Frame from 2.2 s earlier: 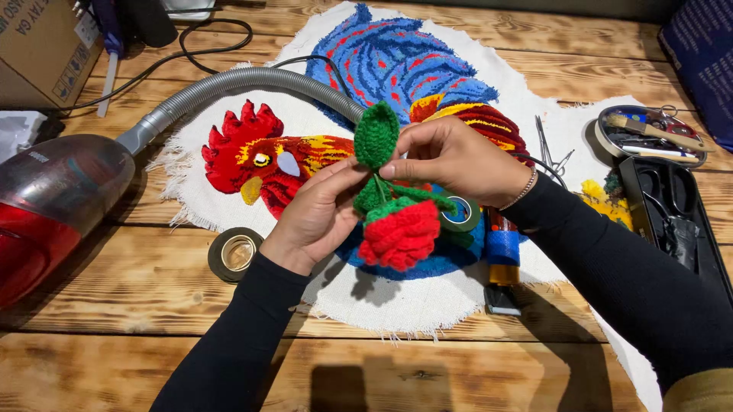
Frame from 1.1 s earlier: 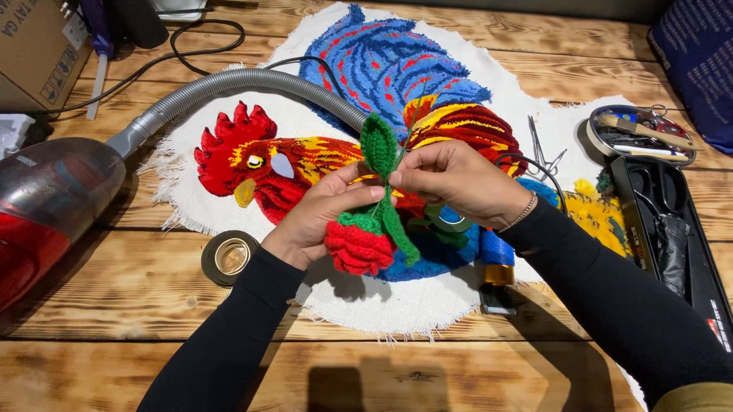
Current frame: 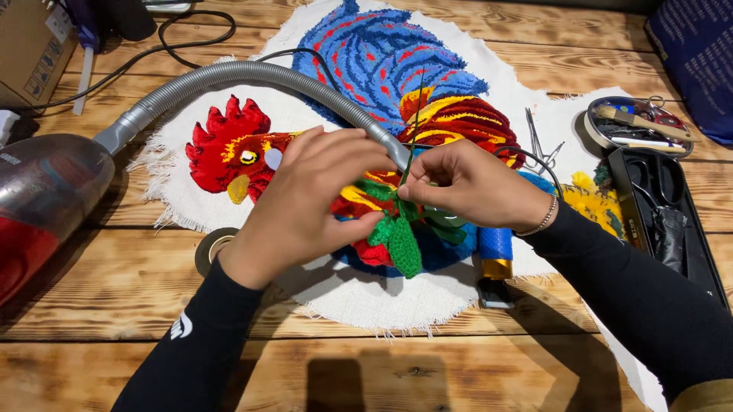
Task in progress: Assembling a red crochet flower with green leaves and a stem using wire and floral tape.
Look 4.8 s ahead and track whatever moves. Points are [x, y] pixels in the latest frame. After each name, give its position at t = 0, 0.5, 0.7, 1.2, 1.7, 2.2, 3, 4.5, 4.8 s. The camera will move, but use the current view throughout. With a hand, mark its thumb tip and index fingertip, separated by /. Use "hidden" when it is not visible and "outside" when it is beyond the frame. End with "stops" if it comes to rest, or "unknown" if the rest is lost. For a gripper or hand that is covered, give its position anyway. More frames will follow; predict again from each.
red crochet flower with green leaves and wire stem: [387, 227] [390, 233] [388, 228] [388, 225] [385, 220] [335, 204] [346, 214] [371, 222] [372, 221]
green floral tape strip: hidden hidden hidden [431, 177] [428, 180] [421, 158] [438, 147] [421, 220] [419, 220]
left hand: [378, 215]/[386, 169] [387, 199]/[381, 197] [370, 195]/[348, 157] [396, 196]/[405, 190] [394, 194]/[400, 191] [338, 173]/[339, 177] [359, 191]/[355, 192] [378, 198]/[387, 192] [378, 197]/[386, 170]
right hand: [405, 193]/[412, 202] [406, 195]/[419, 205] [411, 191]/[418, 203] [410, 186]/[414, 191] [415, 192]/[422, 185] [466, 164]/[452, 140] [488, 127]/[470, 109] [402, 193]/[397, 183] [403, 191]/[397, 182]

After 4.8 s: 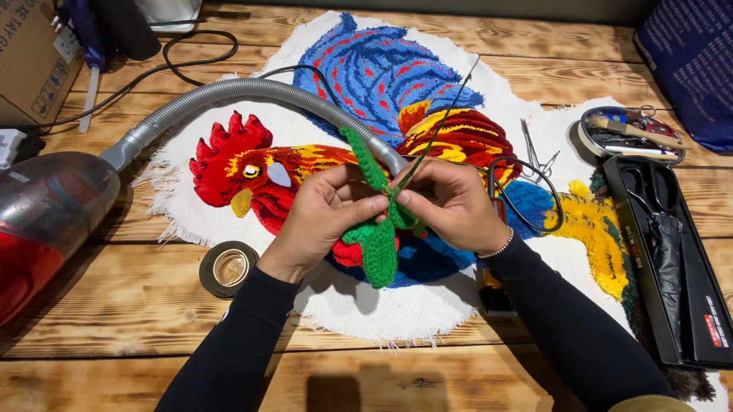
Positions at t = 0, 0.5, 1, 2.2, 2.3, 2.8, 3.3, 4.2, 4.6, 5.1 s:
red crochet flower with green leaves and wire stem: [374, 227] [376, 230] [380, 227] [395, 226] [396, 231] [394, 235] [392, 232] [387, 219] [388, 218] [384, 227]
green floral tape strip: [419, 225] [422, 228] [423, 225] [433, 220] [432, 221] hidden hidden [430, 203] [431, 206] [424, 204]
left hand: [379, 203]/[387, 178] [381, 209]/[385, 192] [384, 205]/[386, 187] [392, 210]/[393, 198] [388, 197]/[392, 200] [390, 216]/[384, 202] [387, 223]/[402, 200] [387, 196]/[394, 184] [389, 201]/[392, 185] [383, 201]/[392, 186]
right hand: [403, 198]/[397, 190] [406, 201]/[395, 195] [407, 200]/[403, 198] [411, 197]/[407, 196] [410, 202]/[405, 201] [406, 210]/[402, 208] [419, 214]/[410, 206] [402, 210]/[406, 196] [403, 216]/[407, 203] [407, 219]/[399, 198]

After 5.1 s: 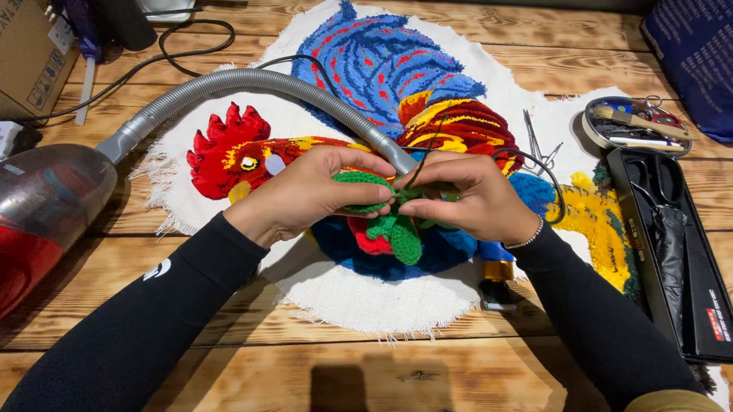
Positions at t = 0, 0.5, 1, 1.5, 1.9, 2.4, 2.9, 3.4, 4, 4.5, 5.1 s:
red crochet flower with green leaves and wire stem: [385, 219] [392, 201] [396, 207] [392, 209] [390, 206] [380, 191] [399, 211] [393, 210] [387, 215] [390, 197] [395, 188]
green floral tape strip: [426, 195] [434, 203] [433, 211] [429, 202] [430, 213] [437, 189] [451, 196] [446, 199] [419, 190] [428, 255] [426, 247]
left hand: [384, 192]/[394, 177] [374, 202]/[386, 161] [391, 186]/[402, 177] [393, 191]/[404, 175] [393, 187]/[395, 177] [396, 194]/[384, 177] [392, 193]/[404, 172] [401, 193]/[411, 176] [395, 183]/[397, 169] [391, 181]/[395, 164] [385, 197]/[392, 179]
right hand: [409, 210]/[400, 189] [426, 180]/[422, 174] [420, 182]/[403, 166] [415, 186]/[413, 181] [412, 186]/[404, 179] [400, 179]/[408, 175] [419, 192]/[425, 177] [418, 204]/[417, 186] [409, 200]/[416, 186] [420, 167]/[402, 185] [411, 184]/[396, 190]

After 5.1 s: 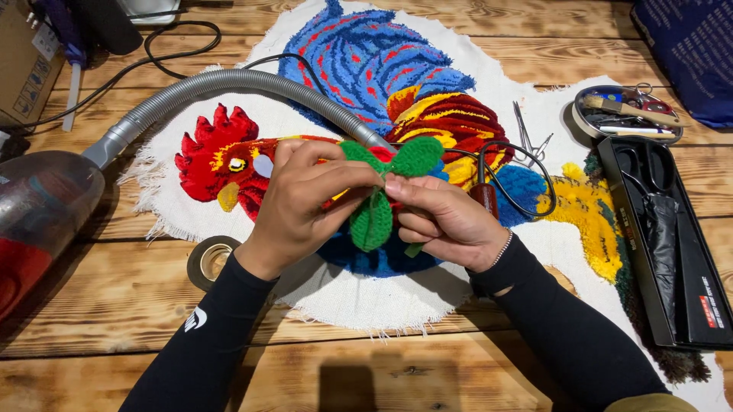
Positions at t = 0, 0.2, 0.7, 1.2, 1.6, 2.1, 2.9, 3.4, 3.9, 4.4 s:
red crochet flower with green leaves and wire stem: [380, 189] [383, 192] [392, 200] [410, 212] [415, 220] [411, 243] [386, 190] [369, 165] [379, 167] [384, 168]
green floral tape strip: [413, 247] [416, 246] hidden hidden hidden hidden [443, 249] [430, 252] [389, 257] [393, 249]
left hand: [369, 199]/[375, 180] [368, 197]/[376, 181] [375, 189]/[376, 171] [376, 185]/[380, 172] [375, 180]/[383, 168] [377, 188]/[391, 184] [365, 235]/[379, 245] [374, 196]/[366, 185] [380, 190]/[381, 178] [383, 178]/[377, 166]
right hand: [397, 184]/[382, 190] [394, 186]/[385, 191] [399, 189]/[399, 172] [403, 199]/[406, 188] [414, 196]/[399, 179] [424, 207]/[408, 197] [398, 204]/[390, 196] [390, 184]/[387, 192] [394, 178]/[391, 188] [392, 174]/[385, 170]

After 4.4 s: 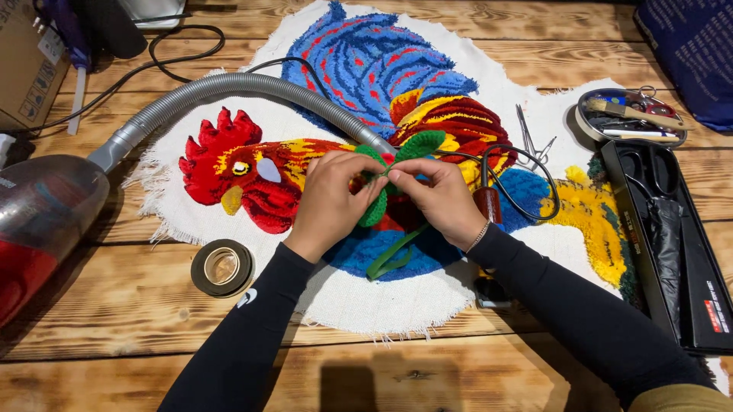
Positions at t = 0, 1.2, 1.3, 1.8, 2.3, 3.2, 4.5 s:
red crochet flower with green leaves and wire stem: [386, 172] [376, 239] [375, 239] [361, 198] [404, 161] [401, 203] [411, 231]
green floral tape strip: [395, 252] [421, 184] [424, 178] [420, 189] [410, 228] hidden hidden
left hand: [385, 181]/[379, 170] [384, 213]/[368, 211] [385, 214]/[371, 211] [360, 160]/[354, 161] [383, 160]/[384, 145] [387, 160]/[394, 171] [399, 178]/[403, 198]
right hand: [393, 178]/[386, 174] [419, 152]/[415, 139] [419, 134]/[414, 143] [435, 223]/[436, 189] [407, 152]/[399, 145] [406, 176]/[406, 164] [429, 204]/[422, 182]

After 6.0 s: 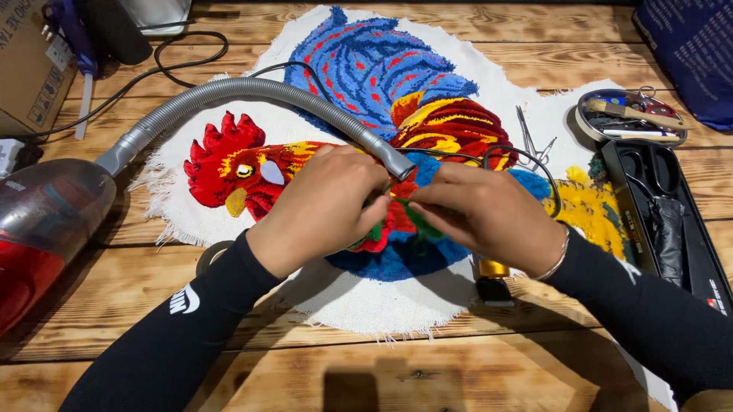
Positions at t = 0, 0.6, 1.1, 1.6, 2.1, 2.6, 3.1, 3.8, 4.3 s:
red crochet flower with green leaves and wire stem: [381, 229] [388, 182] [399, 179] [407, 209] [412, 216] [421, 209] [403, 232] [396, 240] [405, 194]
green floral tape strip: [419, 222] [413, 211] [410, 222] [428, 231] [459, 243] hidden hidden [441, 199] [413, 213]
left hand: [385, 204]/[377, 196] [384, 156]/[369, 157] [397, 164]/[386, 162] [399, 181]/[400, 183] [400, 173]/[406, 186] [402, 166]/[412, 180] [413, 207]/[410, 210] [401, 237]/[399, 224] [393, 197]/[392, 183]
right hand: [420, 221]/[414, 205] [421, 181]/[416, 176] [416, 168]/[411, 152] [426, 186]/[420, 170] [433, 193]/[421, 177] [436, 189]/[431, 171] [441, 216]/[427, 196] [435, 168]/[424, 227] [423, 247]/[408, 220]

